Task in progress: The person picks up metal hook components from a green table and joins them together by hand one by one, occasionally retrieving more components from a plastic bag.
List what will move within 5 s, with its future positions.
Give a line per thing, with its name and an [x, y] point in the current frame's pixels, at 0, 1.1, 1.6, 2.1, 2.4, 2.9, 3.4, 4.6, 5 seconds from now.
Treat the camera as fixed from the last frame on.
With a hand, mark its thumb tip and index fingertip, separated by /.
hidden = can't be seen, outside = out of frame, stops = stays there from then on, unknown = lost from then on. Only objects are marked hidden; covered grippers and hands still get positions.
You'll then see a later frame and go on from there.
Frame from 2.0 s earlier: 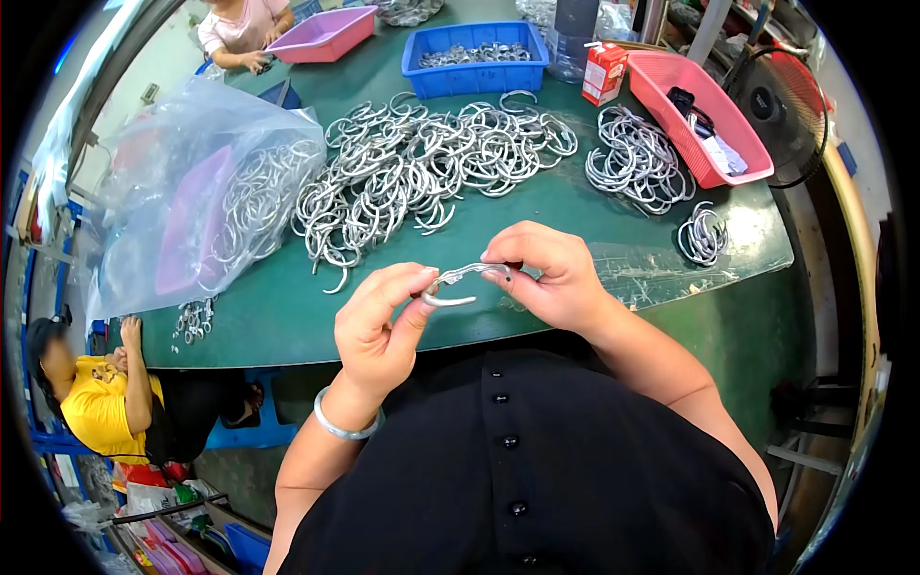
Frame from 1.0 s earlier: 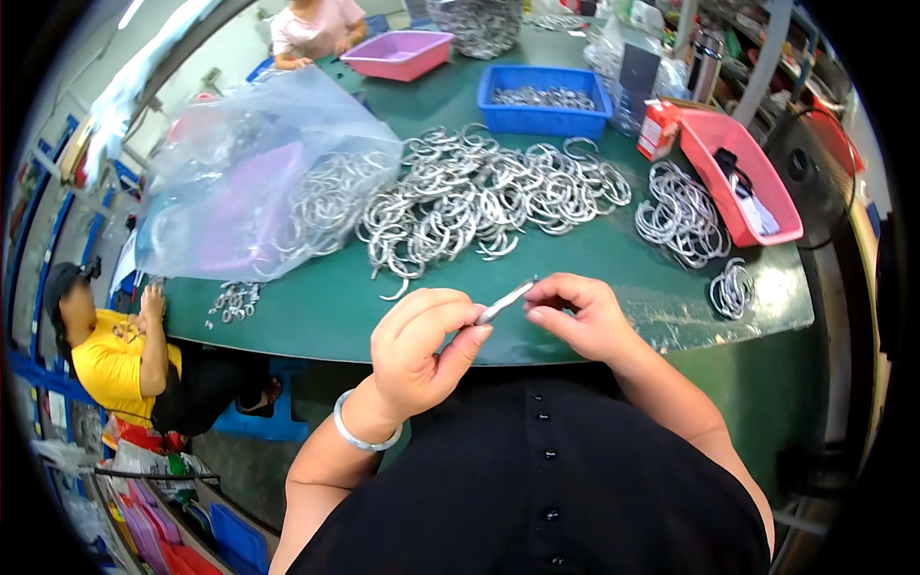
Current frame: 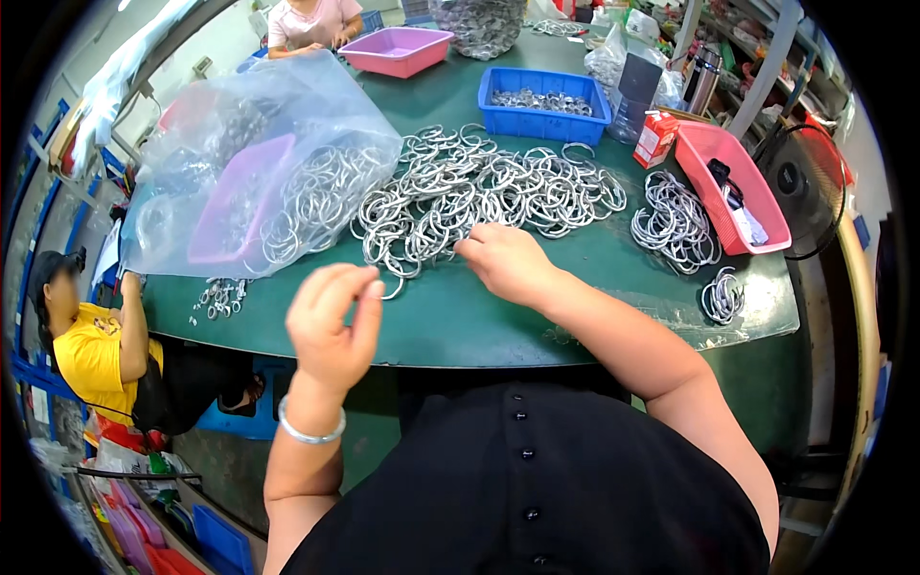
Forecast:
silver open metal ring: hidden hidden [472, 224] [492, 219] [490, 217] [527, 214] [539, 233] [493, 290] [491, 290]
left hand: [369, 283]/[370, 273] [416, 334]/[413, 328] [421, 338]/[418, 330] [428, 342]/[426, 331] [429, 346]/[426, 334] [442, 341]/[439, 329] [452, 342]/[450, 329] [456, 295]/[470, 291] [453, 294]/[467, 294]
right hand: [473, 262]/[463, 249] [493, 252]/[490, 248] [514, 248]/[507, 241] [511, 228]/[511, 226] [514, 223]/[510, 221] [531, 212]/[535, 215] [544, 223]/[539, 223] [527, 270]/[518, 273] [521, 299]/[509, 277]

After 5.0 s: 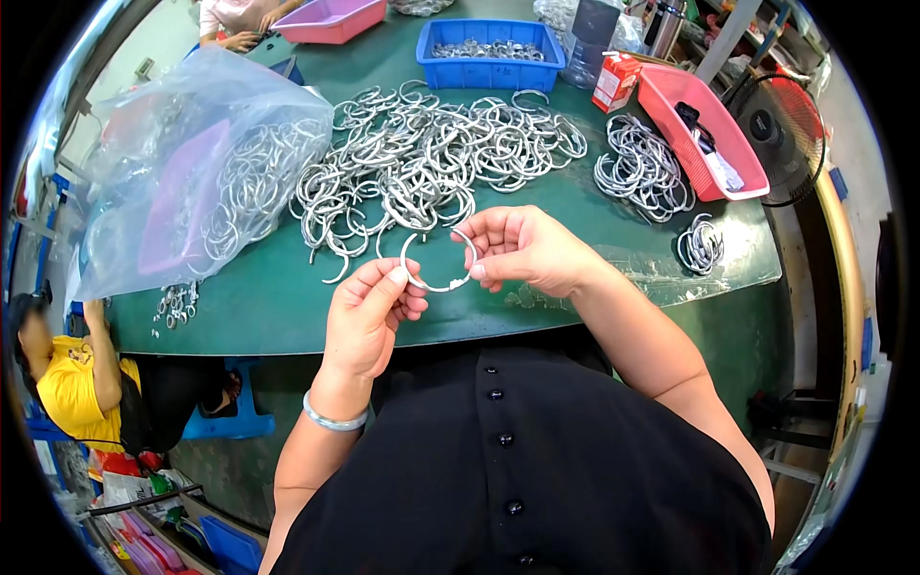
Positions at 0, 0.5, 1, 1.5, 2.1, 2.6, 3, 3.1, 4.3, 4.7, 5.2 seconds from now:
silver open metal ring: [438, 260] [439, 260] [453, 284] [435, 277] [418, 277] [436, 256] [430, 256] [421, 264] hidden hidden hidden
clear plastic bag of metal rings: [203, 178] [203, 178] [203, 178] [203, 178] [203, 178] [203, 178] [203, 178] [203, 178] [203, 178] [206, 157] [211, 116]
left hand: [396, 269]/[412, 267] [410, 284]/[412, 270] [417, 305]/[415, 289] [404, 289]/[402, 266] [423, 287]/[436, 276] [412, 282]/[426, 281] [404, 283]/[416, 286] [393, 284]/[403, 286] [140, 242]/[120, 207] [115, 163]/[114, 162] unknown
right hand: [473, 267]/[458, 243] [473, 264]/[463, 237] [483, 272]/[478, 241] [484, 281]/[476, 247] [447, 305]/[436, 263] [472, 242]/[465, 220] [474, 240]/[464, 223] [469, 244]/[460, 229] [443, 193]/[446, 188] [445, 178]/[448, 174] [444, 182]/[448, 180]

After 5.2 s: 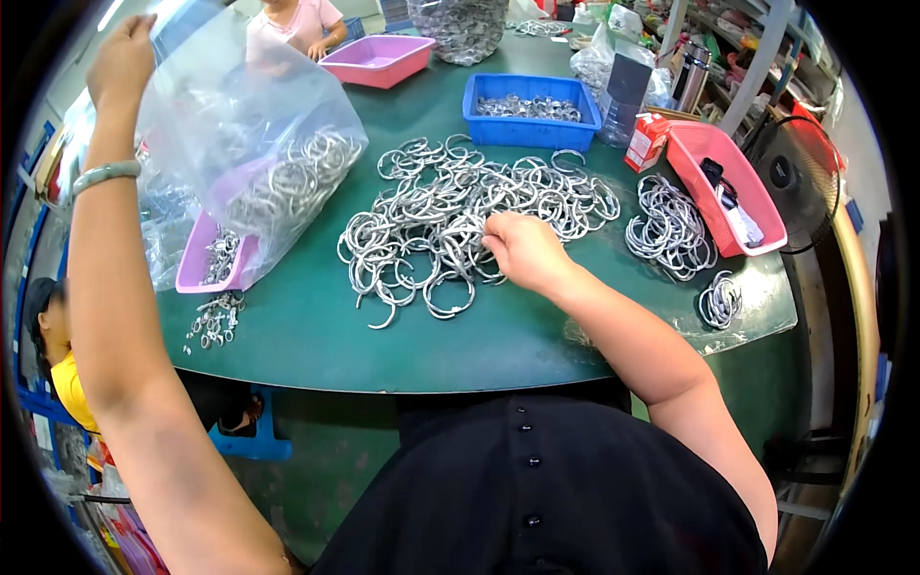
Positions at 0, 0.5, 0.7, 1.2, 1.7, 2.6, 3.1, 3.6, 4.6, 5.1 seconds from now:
silver open metal ring: hidden hidden hidden hidden hidden [493, 265] [513, 278] [506, 268] [492, 268] [493, 313]
clear plastic bag of metal rings: [256, 151] [277, 174] [249, 186] [274, 176] [245, 176] stops
left hand: [147, 22]/[144, 22] [196, 103]/[185, 83] [138, 93]/[141, 85] [188, 130]/[190, 132] [152, 53]/[163, 50] [348, 265]/[352, 243] [367, 286]/[374, 266] [376, 292]/[365, 263] [437, 326]/[443, 317] [457, 325]/[473, 321]
right hand: [486, 242]/[490, 239] [485, 244]/[487, 239] [475, 247]/[482, 245] [481, 251]/[486, 246] [487, 251]/[490, 245] [523, 280]/[524, 275] [544, 297]/[546, 290] [528, 279]/[531, 271] [521, 279]/[522, 270] [537, 320]/[532, 304]

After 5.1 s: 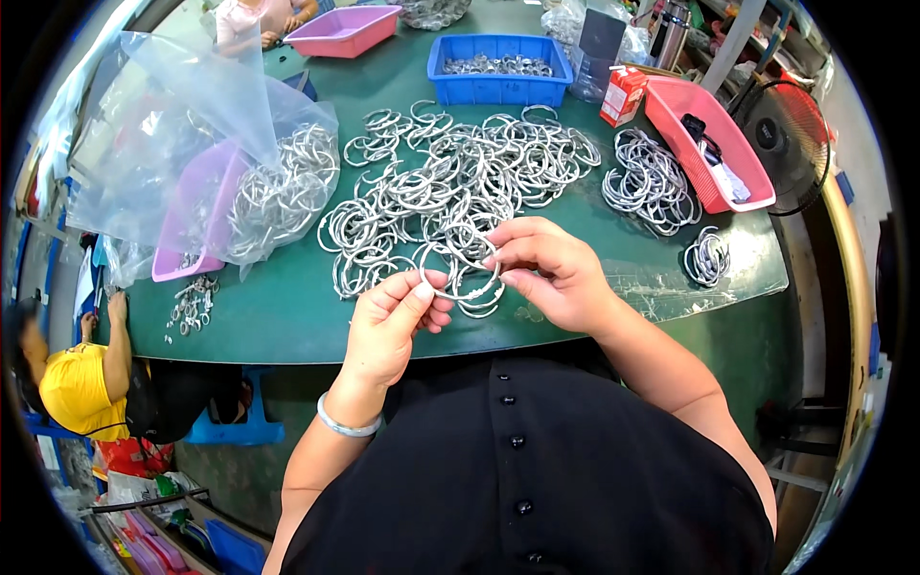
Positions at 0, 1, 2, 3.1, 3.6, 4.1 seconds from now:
silver open metal ring: [460, 269] [459, 272] [473, 288] [465, 281] [454, 279] [457, 276]
right hand: [508, 274]/[500, 256] [510, 262]/[494, 252] [507, 282]/[509, 262] [509, 295]/[508, 257] [476, 312]/[472, 263] [486, 300]/[482, 254]

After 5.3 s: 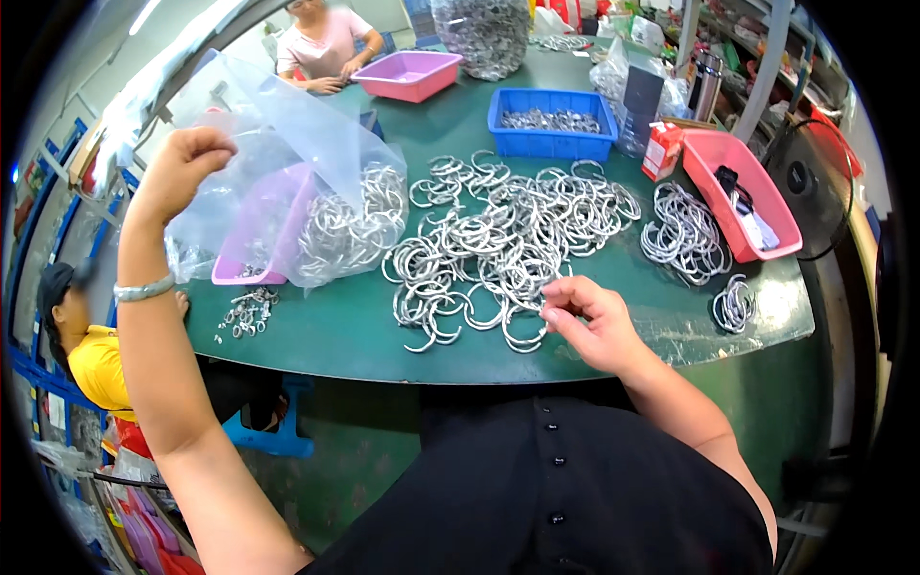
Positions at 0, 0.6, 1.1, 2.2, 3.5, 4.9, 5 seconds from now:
clear plastic bag of metal rings: [295, 184] [288, 209] [292, 196] [288, 176] [256, 207] [285, 196] [285, 196]
left hand: [225, 157]/[230, 155] [235, 329]/[241, 288] [272, 95]/[257, 129] [224, 70]/[238, 99] [139, 167]/[140, 184] [492, 367]/[492, 358] [495, 365]/[493, 356]
right hand: [551, 316]/[547, 293] [559, 307]/[556, 289] [545, 313]/[546, 303] [546, 323]/[545, 310] [288, 122]/[287, 115] [550, 350]/[545, 332] [549, 350]/[544, 331]

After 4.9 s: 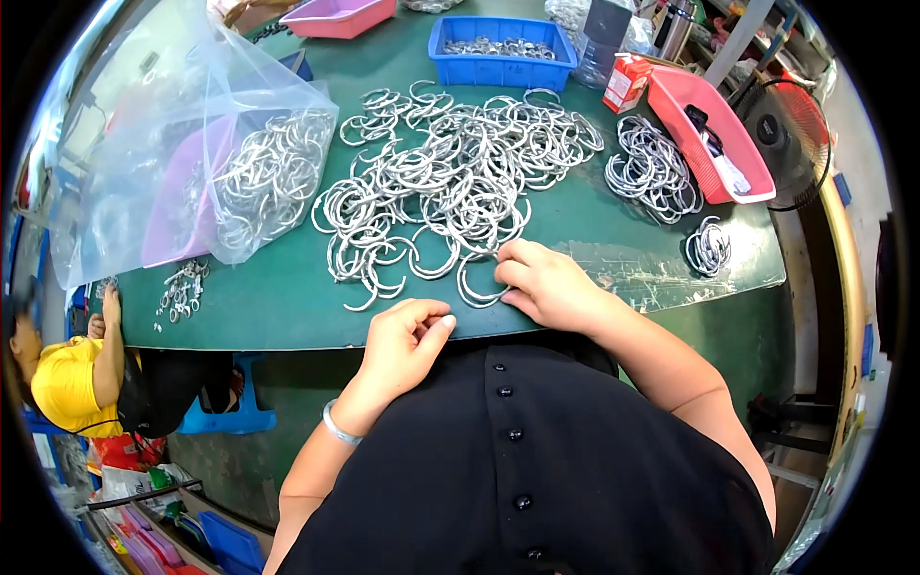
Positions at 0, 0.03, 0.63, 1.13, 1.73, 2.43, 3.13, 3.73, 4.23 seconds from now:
silver open metal ring: [483, 279] [483, 279] [499, 274] [503, 271] [521, 285] [508, 281] [511, 284] [505, 281] [514, 282]
left hand: [446, 321]/[445, 310] [449, 318]/[446, 308] [473, 310]/[467, 302] [471, 309]/[465, 302] [474, 310]/[472, 302] [466, 290]/[484, 284] [476, 299]/[481, 275] [473, 294]/[476, 271] [492, 308]/[489, 271]
right hand: [510, 296]/[503, 276] [510, 297]/[503, 275] [525, 287]/[518, 261] [529, 284]/[531, 275] [541, 308]/[542, 298] [540, 293]/[536, 270] [539, 274]/[527, 263] [534, 286]/[522, 265] [532, 298]/[519, 264]

